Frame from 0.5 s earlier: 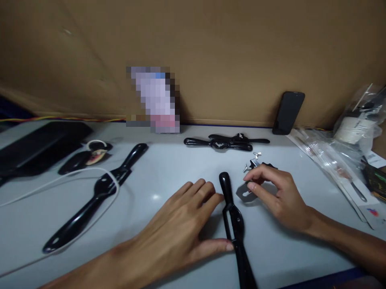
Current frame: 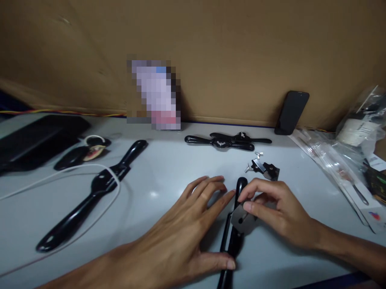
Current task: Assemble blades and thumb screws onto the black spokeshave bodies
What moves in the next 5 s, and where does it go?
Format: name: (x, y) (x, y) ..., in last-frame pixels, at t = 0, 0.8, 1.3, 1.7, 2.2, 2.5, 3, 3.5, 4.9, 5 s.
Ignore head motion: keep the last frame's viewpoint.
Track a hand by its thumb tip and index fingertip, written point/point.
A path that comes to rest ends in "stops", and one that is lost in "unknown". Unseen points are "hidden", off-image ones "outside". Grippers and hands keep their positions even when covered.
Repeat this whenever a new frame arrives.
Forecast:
black spokeshave body: (232, 237) (228, 202) (234, 210) (241, 221) (234, 208) (235, 208) (234, 209) (238, 209) (231, 208) (231, 208)
grey slotted blade: (243, 218) (250, 196) (250, 190) (241, 201) (234, 205) (234, 211) (234, 211) (235, 205) (230, 204) (230, 205)
black blade cap: (258, 166) (258, 166) (258, 166) (258, 166) (258, 166) (258, 166) (258, 166) (259, 166) (230, 208) (231, 208)
left hand: (235, 267)/(237, 194) (220, 204)/(221, 197) (219, 210)/(227, 212) (217, 215)/(233, 218) (222, 211)/(226, 212) (224, 212)/(232, 206) (213, 211)/(232, 210) (212, 210)/(233, 212) (218, 210)/(233, 201) (219, 210)/(234, 201)
right hand: (245, 202)/(240, 206) (252, 186)/(247, 192) (252, 181)/(249, 176) (239, 191)/(232, 193) (238, 217)/(230, 199) (239, 220)/(232, 202) (246, 208)/(238, 193) (260, 167)/(262, 167) (238, 200)/(242, 209) (238, 199)/(242, 207)

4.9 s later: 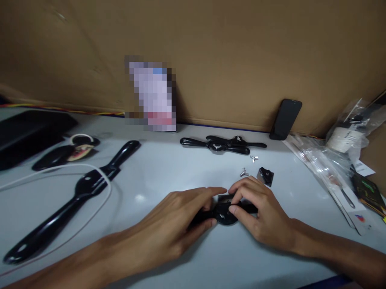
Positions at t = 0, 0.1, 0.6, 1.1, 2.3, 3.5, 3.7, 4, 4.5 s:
silver thumb screw: (244, 173) (244, 173) (244, 173) (244, 173) (229, 215) stops
right hand: (232, 204)/(236, 213) (233, 203)/(237, 211) (233, 208)/(229, 208) (230, 208)/(227, 211) (231, 213)/(228, 219) (232, 219)/(220, 219) (227, 221)/(229, 220) (225, 213)/(241, 229) (236, 201)/(243, 218)

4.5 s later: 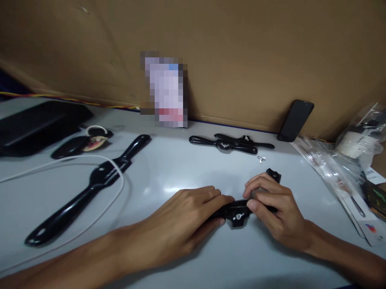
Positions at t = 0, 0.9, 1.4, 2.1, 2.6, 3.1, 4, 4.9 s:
black spokeshave body: (236, 213) (233, 213) (233, 212) (232, 209) (231, 208) stops
black blade cap: (238, 215) (236, 218) (235, 216) (233, 211) stops
silver thumb screw: (239, 216) (238, 217) (238, 216) (234, 213) (231, 213) (230, 212) (231, 213) (230, 210)
left hand: (219, 214)/(236, 207) (219, 214)/(233, 208) (219, 215)/(235, 206) (230, 220)/(232, 193) (221, 216)/(229, 194) (225, 211)/(227, 195) (226, 213)/(228, 199) (206, 209)/(230, 206)
right hand: (245, 201)/(252, 219) (247, 212)/(230, 215) (248, 214)/(234, 214) (239, 213)/(234, 198) (248, 207)/(236, 199) (245, 220)/(233, 218) (235, 256)/(218, 219) (256, 206)/(243, 214)

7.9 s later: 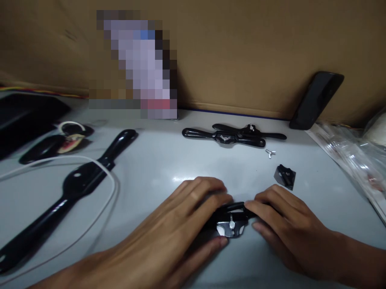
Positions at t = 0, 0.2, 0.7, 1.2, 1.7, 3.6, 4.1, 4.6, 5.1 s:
black spokeshave body: (231, 219) (234, 227) (236, 232) (236, 233) (239, 234) (219, 158) stops
black spokeshave body: (83, 180) (83, 180) (83, 180) (83, 180) (83, 180) hidden (228, 227) (235, 219) (232, 220)
grey slotted blade: (229, 229) (230, 236) (230, 242) hidden hidden hidden hidden hidden hidden
black blade cap: (232, 223) (235, 231) (236, 236) (236, 237) (238, 237) (221, 158) stops
black blade cap: (286, 174) (286, 174) (286, 174) (286, 174) (286, 174) (289, 175) (281, 180) (290, 158) (296, 152)
silver thumb screw: (232, 224) (236, 234) (236, 238) (236, 241) (235, 240) (222, 158) stops
left hand: (219, 226)/(236, 202) (222, 234)/(233, 217) (224, 236)/(232, 224) (231, 249)/(232, 223) (213, 254)/(252, 248) unknown
right hand: (258, 218)/(242, 210) (247, 240)/(248, 220) (248, 239)/(262, 238) (246, 245)/(262, 237) (250, 239)/(258, 233) (302, 178)/(289, 177) (278, 186)/(278, 176) (288, 157)/(283, 155) (277, 187)/(279, 176)

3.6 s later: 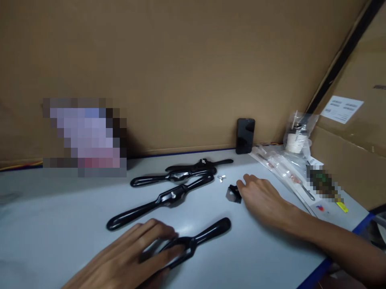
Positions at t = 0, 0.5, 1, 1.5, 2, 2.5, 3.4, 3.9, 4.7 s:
black spokeshave body: hidden (173, 254) (182, 245) (175, 246) (188, 256) (190, 249) (187, 251) (187, 251) (190, 252)
grey slotted blade: (233, 195) (233, 195) (233, 195) (229, 200) (192, 243) (202, 213) (231, 204) (190, 233) (191, 251)
black blade cap: (235, 191) (229, 197) (235, 177) (237, 172) (237, 172) (237, 172) (237, 172) (237, 172) (229, 179)
right hand: (248, 190)/(241, 193) (231, 204)/(230, 196) (235, 177)/(232, 177) (230, 205)/(229, 195) (201, 237)/(188, 229) (209, 209)/(207, 202) (228, 212)/(232, 199) (200, 223)/(199, 224) (221, 180)/(222, 177)

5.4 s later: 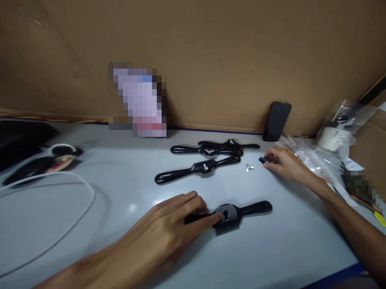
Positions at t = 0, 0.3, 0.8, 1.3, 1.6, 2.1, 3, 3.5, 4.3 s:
black spokeshave body: (227, 216) (226, 216) (227, 218) (228, 216) (228, 214) (225, 209) stops
black blade cap: (266, 160) (247, 180) (228, 212) (228, 213) (229, 211) (225, 207) (223, 206) stops
silver thumb screw: (250, 168) (250, 168) (250, 168) (250, 168) (250, 168) (250, 168) (240, 176) hidden hidden
left hand: (195, 217)/(225, 216) (200, 216)/(224, 211) (201, 218)/(222, 215) (200, 216)/(225, 218) (203, 215)/(229, 212) (200, 211)/(222, 213) (196, 211)/(222, 209) (203, 210)/(222, 205) (207, 210)/(220, 205)
right hand: (266, 163)/(265, 159) (249, 176)/(247, 171) (229, 205)/(221, 204) (231, 230)/(230, 209) (230, 230)/(229, 205) (228, 219)/(226, 199) (244, 180)/(240, 179) (236, 198)/(214, 199) (236, 197)/(215, 202)

